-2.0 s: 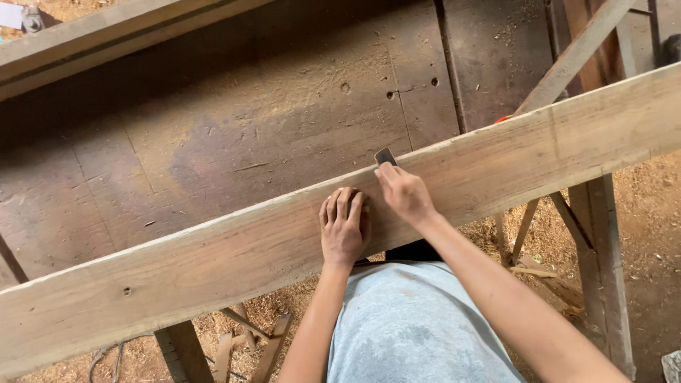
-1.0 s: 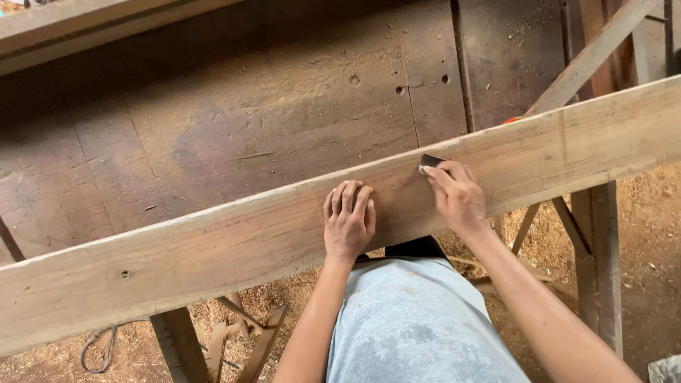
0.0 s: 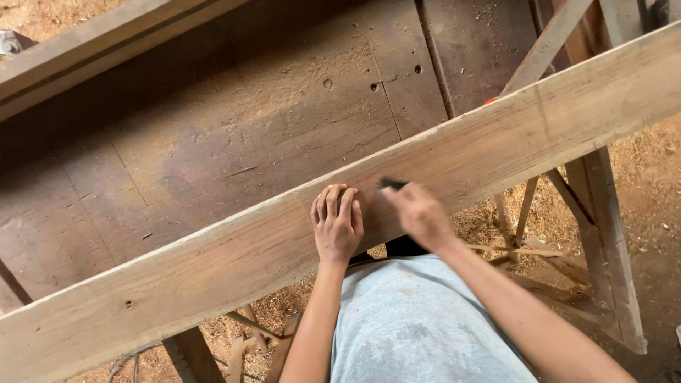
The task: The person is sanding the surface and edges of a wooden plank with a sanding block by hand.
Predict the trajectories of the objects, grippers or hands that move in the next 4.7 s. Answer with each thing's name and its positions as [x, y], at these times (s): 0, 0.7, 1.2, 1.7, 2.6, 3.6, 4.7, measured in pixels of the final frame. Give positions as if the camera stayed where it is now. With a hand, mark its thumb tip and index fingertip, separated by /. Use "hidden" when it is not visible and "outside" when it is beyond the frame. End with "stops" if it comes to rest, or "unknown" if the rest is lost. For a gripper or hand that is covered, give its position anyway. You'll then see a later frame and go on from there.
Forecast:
small dark sanding block: [392, 186] [381, 193] [391, 163] [402, 172] [369, 231] [397, 207] [384, 170]
left hand: [355, 203]/[353, 190] [345, 207]/[342, 193] [330, 217]/[332, 205] [323, 223]/[324, 212] [334, 235]/[340, 219] [336, 233]/[338, 220] [308, 218]/[304, 210]
right hand: [397, 195]/[390, 188] [385, 198]/[375, 192] [380, 179]/[380, 175] [388, 185]/[383, 186] [368, 235]/[367, 225] [374, 218]/[376, 211] [360, 178]/[360, 182]

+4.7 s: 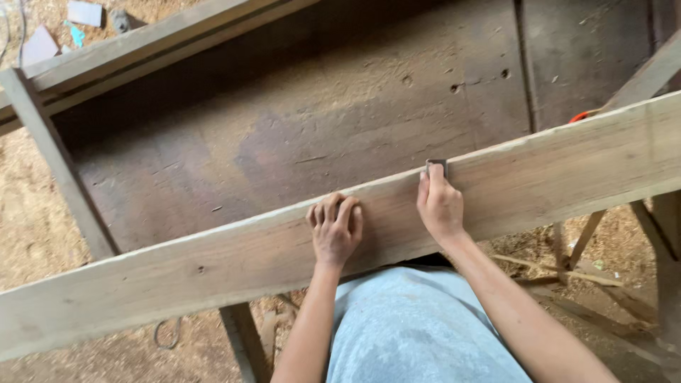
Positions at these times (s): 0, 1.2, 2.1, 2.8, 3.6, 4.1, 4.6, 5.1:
small dark sanding block: [436, 169] [381, 154] [332, 167] [337, 157] [338, 167] [288, 177] [249, 191] [253, 197]
left hand: [356, 211]/[353, 203] [315, 212]/[313, 203] [299, 215]/[294, 201] [291, 211]/[286, 199] [272, 227]/[268, 221] [262, 235]/[256, 224] [249, 234]/[241, 223] [252, 237]/[244, 224]
right hand: [411, 175]/[410, 179] [366, 166]/[368, 164] [331, 168]/[333, 169] [322, 164]/[320, 162] [323, 182]/[317, 170] [277, 188]/[272, 177] [255, 206]/[249, 197] [254, 211]/[247, 201]

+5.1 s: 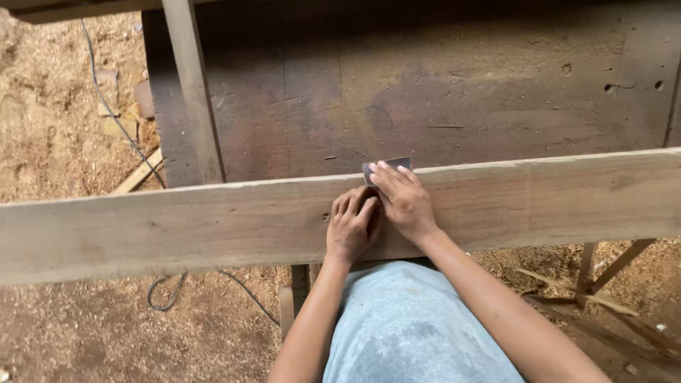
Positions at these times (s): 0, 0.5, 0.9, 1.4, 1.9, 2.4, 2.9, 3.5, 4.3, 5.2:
small dark sanding block: [387, 170] [391, 174] [421, 168] [447, 169] [449, 174] [471, 174] [485, 164] [529, 155] [555, 153] [561, 152]
left hand: [376, 212]/[374, 196] [376, 211]/[373, 199] [376, 211]/[374, 198] [379, 208]/[375, 201] [422, 198]/[420, 191] [425, 189]/[425, 183] [426, 186]/[426, 181] [429, 182]/[431, 175] [439, 185]/[437, 178] [471, 184]/[471, 172]
right hand: [385, 185]/[377, 173] [376, 194]/[375, 167] [398, 186]/[399, 163] [413, 176]/[424, 149] [434, 183]/[442, 157] [443, 194]/[453, 158] [488, 184]/[475, 164] [503, 161]/[494, 150] [529, 157]/[519, 151] [536, 163]/[530, 155]

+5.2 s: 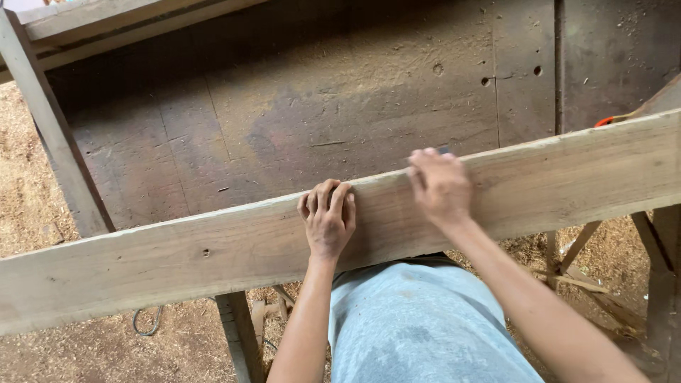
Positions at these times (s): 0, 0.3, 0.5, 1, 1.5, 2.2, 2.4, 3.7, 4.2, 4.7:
small dark sanding block: [434, 155] [424, 156] [397, 165] [331, 180] [282, 186] [338, 172] [295, 183] [202, 194] [134, 210] [215, 188]
left hand: [350, 198]/[346, 187] [335, 204]/[331, 195] [322, 215]/[318, 207] [271, 226]/[266, 218] [258, 222]/[251, 212] [257, 220]/[250, 212] [256, 219]/[250, 212] [193, 230]/[187, 221] [175, 236]/[159, 225] [170, 239]/[168, 233]
right hand: [409, 170]/[410, 161] [405, 169]/[404, 159] [378, 175]/[382, 168] [317, 190]/[320, 179] [274, 201]/[280, 189] [318, 185]/[323, 167] [282, 203]/[284, 182] [199, 217]/[189, 195] [138, 224]/[130, 207] [212, 204]/[207, 191]

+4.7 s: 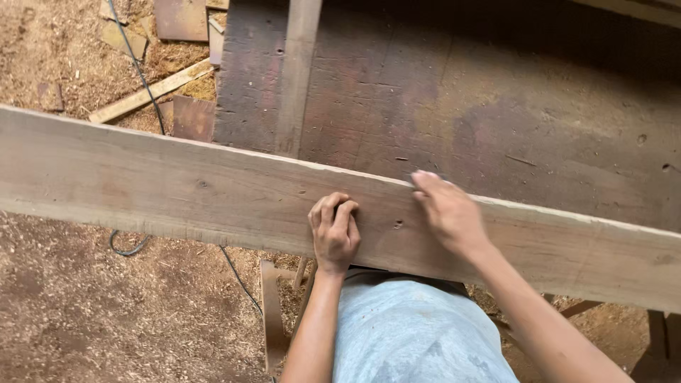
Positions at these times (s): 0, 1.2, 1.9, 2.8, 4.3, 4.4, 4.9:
small dark sanding block: [431, 181] [493, 209] [620, 246] [639, 255] outside outside outside
left hand: [349, 211]/[354, 205] [415, 216]/[416, 207] [495, 258]/[509, 228] [564, 267]/[573, 239] [661, 302]/[673, 288] [660, 300]/[673, 287] [646, 286]/[661, 271]
right hand: [419, 196]/[415, 178] [493, 217]/[478, 207] [595, 245]/[599, 228] [625, 269]/[623, 249] outside outside outside

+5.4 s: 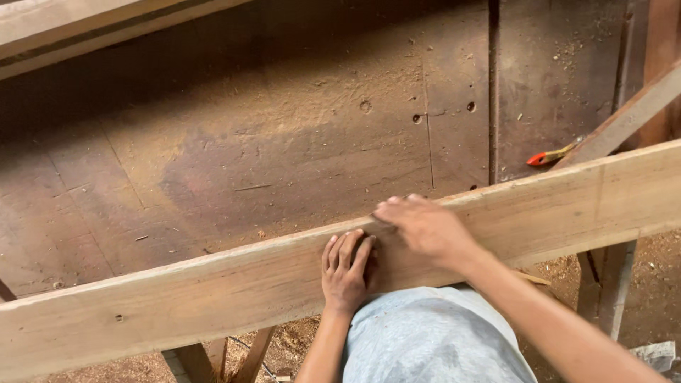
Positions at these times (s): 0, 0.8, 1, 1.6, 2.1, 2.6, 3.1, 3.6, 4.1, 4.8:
small dark sanding block: [392, 215] [473, 213] [479, 222] [534, 192] [510, 203] [558, 197] [567, 200] [490, 213] [493, 219] [476, 235]
left hand: [371, 254]/[371, 234] [425, 249]/[428, 235] [425, 249]/[426, 237] [427, 250]/[428, 238] [429, 250]/[430, 237] [428, 251]/[430, 239] [429, 254]/[430, 241] stops
right hand: [403, 223]/[384, 206] [477, 232]/[456, 211] [491, 237]/[470, 216] [516, 201]/[514, 184] [523, 209]/[511, 194] [555, 206]/[544, 194] [544, 213]/[544, 206] [490, 224]/[488, 232] [492, 228]/[488, 243] [493, 248]/[488, 240]

